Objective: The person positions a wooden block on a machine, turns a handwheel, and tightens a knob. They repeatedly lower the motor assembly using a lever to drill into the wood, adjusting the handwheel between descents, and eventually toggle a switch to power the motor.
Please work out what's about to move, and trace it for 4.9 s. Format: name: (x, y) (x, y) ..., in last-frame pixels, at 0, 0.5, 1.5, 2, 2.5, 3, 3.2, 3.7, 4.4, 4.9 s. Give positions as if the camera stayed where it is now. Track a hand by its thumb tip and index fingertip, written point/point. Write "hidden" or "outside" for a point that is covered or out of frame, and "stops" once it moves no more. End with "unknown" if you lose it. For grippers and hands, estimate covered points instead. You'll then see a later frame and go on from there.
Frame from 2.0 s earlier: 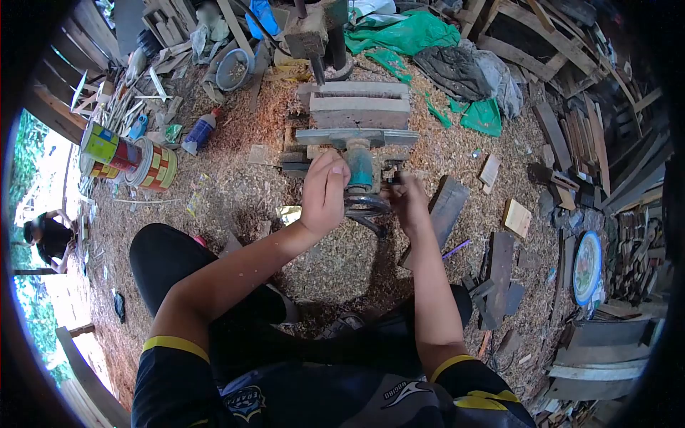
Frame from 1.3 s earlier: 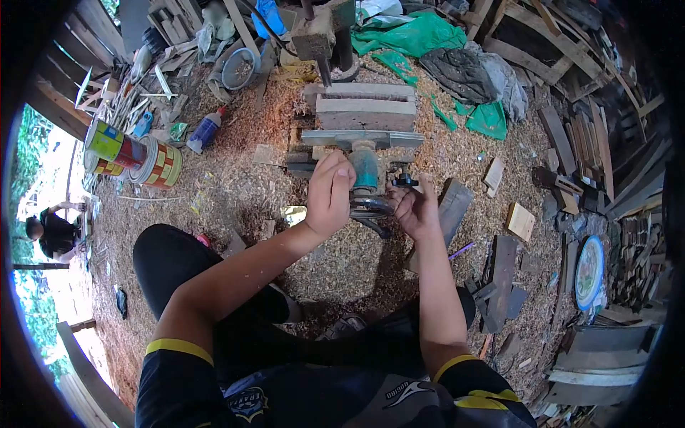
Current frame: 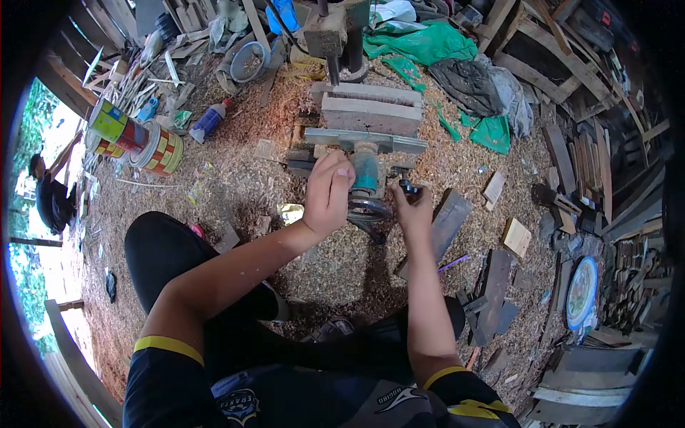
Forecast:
metal handwheel: (365, 208) (365, 207) (363, 207) (363, 205) (363, 205) (364, 207) (363, 205) (360, 206) (366, 188) (385, 179)
left hand: (344, 168)/(345, 183) (343, 167)/(345, 183) (345, 169)/(346, 183) (345, 167)/(344, 185) (345, 166)/(344, 184) (344, 167)/(344, 184) (345, 168)/(346, 184) (346, 171)/(347, 186) (381, 177)/(377, 180) (386, 173)/(380, 172)
right hand: (396, 183)/(398, 190) (392, 185)/(405, 192) (416, 180)/(392, 185) (419, 180)/(394, 188) (418, 182)/(392, 191) (396, 187)/(408, 194) (418, 184)/(402, 186) (414, 185)/(395, 191) (390, 190)/(401, 200) (401, 180)/(412, 190)

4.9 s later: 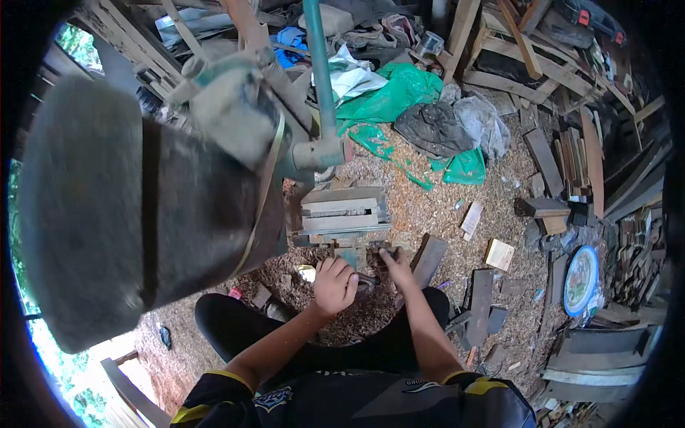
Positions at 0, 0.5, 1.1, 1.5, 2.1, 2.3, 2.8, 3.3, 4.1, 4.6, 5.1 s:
metal handwheel: (354, 279) (353, 276) (346, 295) (348, 297) (346, 299) (345, 299) (346, 298) (346, 301) (347, 297) (345, 300) (341, 294)
right hand: (378, 250)/(390, 249) (376, 256)/(382, 254) (373, 253)/(384, 251) (375, 249)/(382, 256) (387, 253)/(381, 251) (381, 248)/(374, 254) (391, 251)/(377, 259) (387, 254)/(382, 256) (377, 255)/(379, 258) (374, 259)/(388, 261) (388, 196)/(382, 186)

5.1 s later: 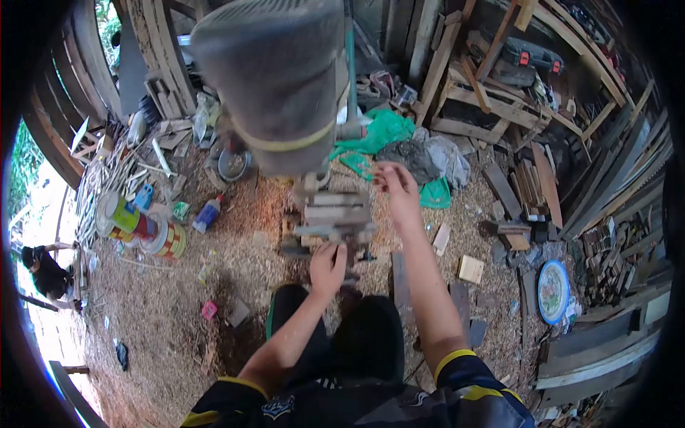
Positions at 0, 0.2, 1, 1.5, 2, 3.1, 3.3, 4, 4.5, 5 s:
metal handwheel: (340, 272) (346, 257) (337, 267) (337, 273) (337, 273) (338, 267) (336, 270) stops
long teal lever with black grip: (350, 59) (349, 59) (353, 43) (361, 74) (358, 85) (357, 84) (355, 96) stops
gray motor assembly with vented cap: (278, 86) (278, 86) (271, 47) (276, 79) (251, 152) (282, 98) (277, 114) stops
left hand: (343, 246)/(340, 253) (365, 249)/(355, 256) (366, 259)/(356, 264) (364, 256)/(354, 267) (364, 259)/(353, 266) (363, 258)/(354, 267) (356, 256)/(352, 264) stops
right hand: (387, 169)/(381, 167) (360, 85)/(354, 83) outside/(346, 3) outside outside/(353, 4) (351, 37)/(347, 42) (396, 156)/(391, 166) (358, 253)/(358, 261) (367, 257)/(376, 261) (360, 255)/(358, 260)

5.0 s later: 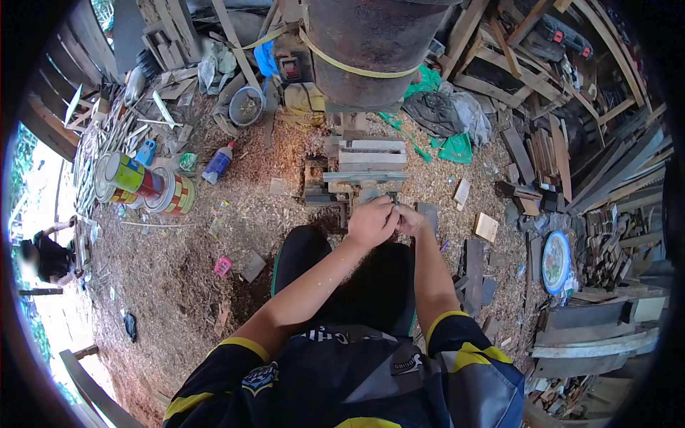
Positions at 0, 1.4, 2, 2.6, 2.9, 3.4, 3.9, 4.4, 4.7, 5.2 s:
metal handwheel: (371, 221) (370, 221) (373, 219) (368, 218) (367, 220) (383, 212) (384, 206) hidden hidden hidden
long teal lever with black grip: (402, 41) (402, 41) (402, 41) (402, 41) (402, 41) (402, 41) outside outside outside outside
gray motor assembly with vented cap: (366, 45) (366, 45) (366, 45) (366, 45) (366, 45) (366, 45) (366, 45) (366, 45) outside outside
left hand: (396, 207)/(390, 215) (396, 209)/(389, 215) (398, 210)/(391, 215) (396, 209)/(390, 215) (397, 209)/(389, 214) (406, 208)/(397, 210) (414, 215)/(407, 213) (413, 215)/(404, 213) (416, 212)/(406, 212) (411, 224)/(400, 223)
right hand: (389, 204)/(386, 209) (387, 206)/(389, 205) (398, 202)/(386, 206) (393, 212)/(393, 214) (390, 214)/(402, 209) (400, 215)/(406, 212) outside outside outside unknown

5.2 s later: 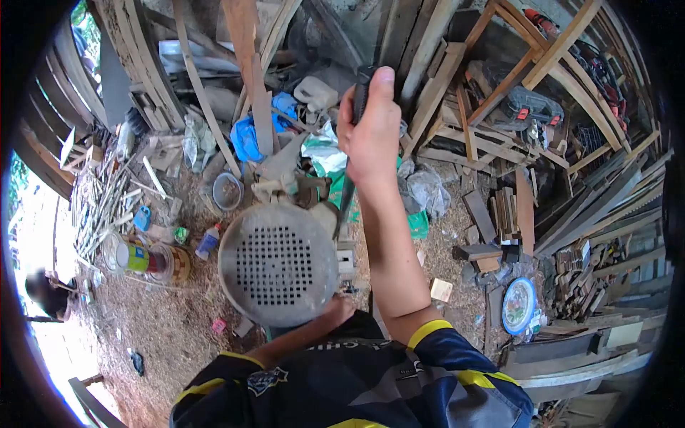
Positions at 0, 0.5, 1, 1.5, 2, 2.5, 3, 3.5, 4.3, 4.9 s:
long teal lever with black grip: (353, 160) (357, 160) (372, 128) (378, 170) (366, 184) hidden hidden hidden hidden hidden
gray motor assembly with vented cap: (279, 262) (275, 302) (237, 360) (263, 419) (275, 373) (289, 278) (289, 291) stops
left hand: (356, 313)/(349, 311) (350, 310)/(347, 307) (347, 311)/(346, 309) (352, 308)/(344, 305) (351, 306)/(344, 304) (348, 307)/(345, 306) (344, 315)/(338, 317) (329, 307)/(326, 312) stops
right hand: (386, 69)/(348, 117) (383, 67)/(348, 114) (387, 80)/(353, 124) (415, 163)/(377, 225) (370, 212)/(351, 164) (352, 146)/(332, 145) (383, 230)/(378, 225) (355, 281)/(354, 281) (344, 288)/(344, 293) (345, 289)/(354, 288)

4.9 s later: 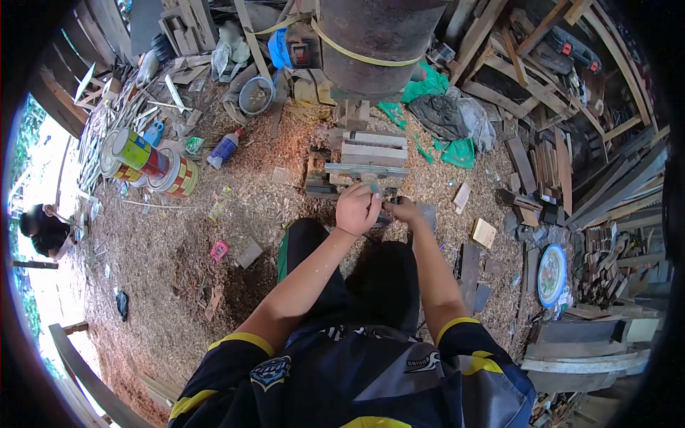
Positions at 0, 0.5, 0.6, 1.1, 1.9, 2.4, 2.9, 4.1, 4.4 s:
small black knob: (393, 203) (390, 207) (390, 208) (394, 203) (391, 208) (393, 205) (391, 208) (403, 189) (403, 189)
left hand: (377, 193)/(370, 204) (379, 194)/(371, 204) (378, 194)/(371, 205) (377, 193)/(369, 205) (378, 194)/(370, 204) (377, 194)/(371, 204) (379, 195)/(372, 205) (411, 215)/(404, 213) (407, 220)/(403, 218)
right hand: (386, 205)/(395, 207) (386, 202)/(383, 205) (385, 203)/(382, 207) (383, 204)/(390, 206) (391, 199)/(384, 204) (382, 207)/(393, 210) (393, 198)/(387, 204) outside outside

